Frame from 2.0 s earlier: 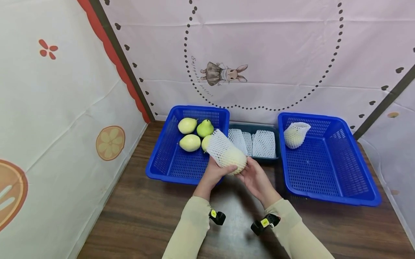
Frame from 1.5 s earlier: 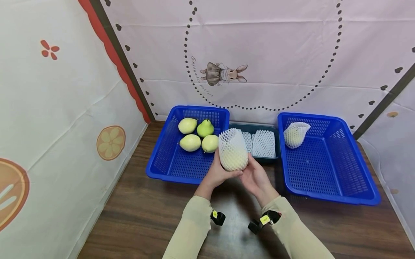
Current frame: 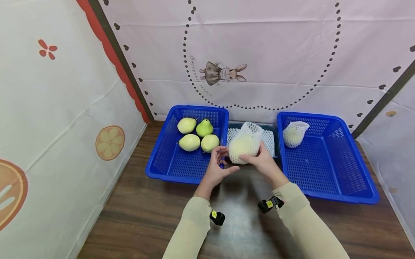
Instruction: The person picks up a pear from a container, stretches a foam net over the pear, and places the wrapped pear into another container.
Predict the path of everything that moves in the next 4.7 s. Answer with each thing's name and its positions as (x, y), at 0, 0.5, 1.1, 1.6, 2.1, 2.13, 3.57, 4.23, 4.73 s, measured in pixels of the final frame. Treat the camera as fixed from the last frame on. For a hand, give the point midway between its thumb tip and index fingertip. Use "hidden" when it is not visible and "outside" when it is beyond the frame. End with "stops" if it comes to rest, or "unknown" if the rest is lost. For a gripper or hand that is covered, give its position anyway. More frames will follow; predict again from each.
pale yellow pear: (242, 150) (325, 121) (318, 136) stops
white foam net sleeve: (245, 143) (331, 118) (322, 133) (319, 136) stops
left hand: (223, 157) (225, 157) (225, 158) (225, 157) (224, 156) (224, 156) (182, 136) (178, 138) unknown
right hand: (238, 146) (320, 119) (314, 134) (312, 137) (317, 128) (312, 131) (273, 154) stops

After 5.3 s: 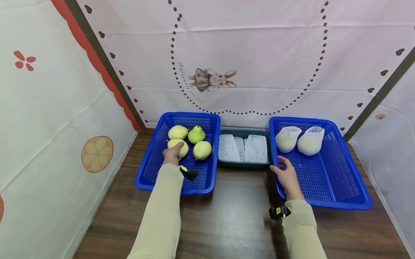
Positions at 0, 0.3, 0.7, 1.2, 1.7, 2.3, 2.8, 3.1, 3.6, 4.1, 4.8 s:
pale yellow pear: (178, 148) (178, 135) (184, 130) (197, 138) (224, 150) (241, 169) (241, 177) (242, 177) (242, 178) (244, 179) (243, 182)
left hand: (168, 145) (171, 135) (177, 129) (190, 136) (217, 148) (233, 168) (233, 176) (234, 176) (235, 177) (236, 178) (227, 164)

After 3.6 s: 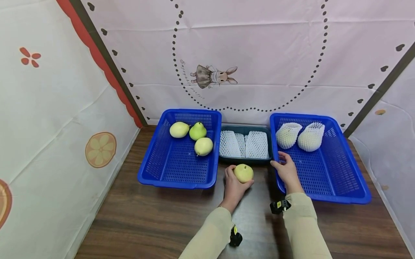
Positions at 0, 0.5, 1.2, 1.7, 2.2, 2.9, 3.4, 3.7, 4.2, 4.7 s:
white foam net sleeve: (257, 145) (257, 145) (257, 145) (257, 145) (255, 142) (248, 132) (235, 155) (238, 156) (229, 155) (203, 152)
left hand: (236, 172) (236, 174) (228, 160) (206, 160) (207, 160) (207, 159) (219, 152) (216, 156) (218, 150) (195, 146)

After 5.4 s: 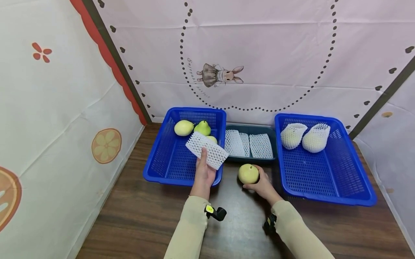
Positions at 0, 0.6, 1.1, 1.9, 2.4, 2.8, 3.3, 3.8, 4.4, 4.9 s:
pale yellow pear: (248, 174) (243, 168) (234, 168) (233, 164) (232, 161) (232, 162) (233, 160) stops
white foam net sleeve: (207, 150) (206, 150) (206, 150) (211, 148) (216, 149) (225, 152) (232, 153) (231, 151) (233, 154) (235, 152)
left hand: (197, 144) (196, 143) (196, 144) (205, 146) (210, 148) (219, 153) (224, 157) stops
right hand: (240, 174) (236, 168) (229, 166) (228, 163) (228, 162) (232, 157) (234, 157) (235, 154) stops

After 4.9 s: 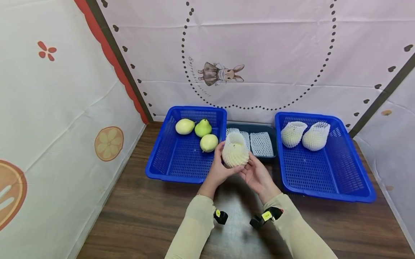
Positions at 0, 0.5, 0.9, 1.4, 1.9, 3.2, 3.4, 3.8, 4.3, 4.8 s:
pale yellow pear: (235, 155) (237, 151) (231, 150) (238, 152) (279, 127) (293, 152) stops
white foam net sleeve: (235, 150) (238, 146) (231, 144) (240, 146) (284, 122) (295, 149) stops
left hand: (225, 153) (223, 152) (219, 152) (223, 154) (222, 150) (223, 153) (223, 153) (223, 153) (222, 152) (192, 127)
right hand: (237, 152) (237, 152) (239, 150) (232, 148) (269, 124) (288, 149) (287, 148) (300, 129) (269, 151) (269, 151)

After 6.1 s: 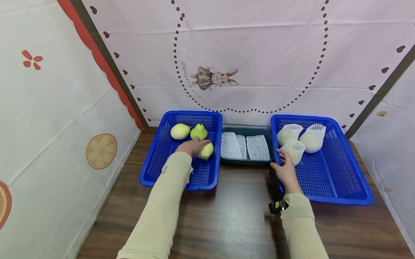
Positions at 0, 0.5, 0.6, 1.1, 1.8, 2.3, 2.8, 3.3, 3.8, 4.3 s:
pale yellow pear: (206, 150) (205, 156) (203, 156) (199, 151) (200, 140) (215, 141) (234, 148) (244, 155) (245, 161) (244, 171)
left hand: (196, 146) (198, 153) (196, 155) (195, 149) (194, 135) (207, 137) (226, 142) (236, 150) (237, 157) (237, 167)

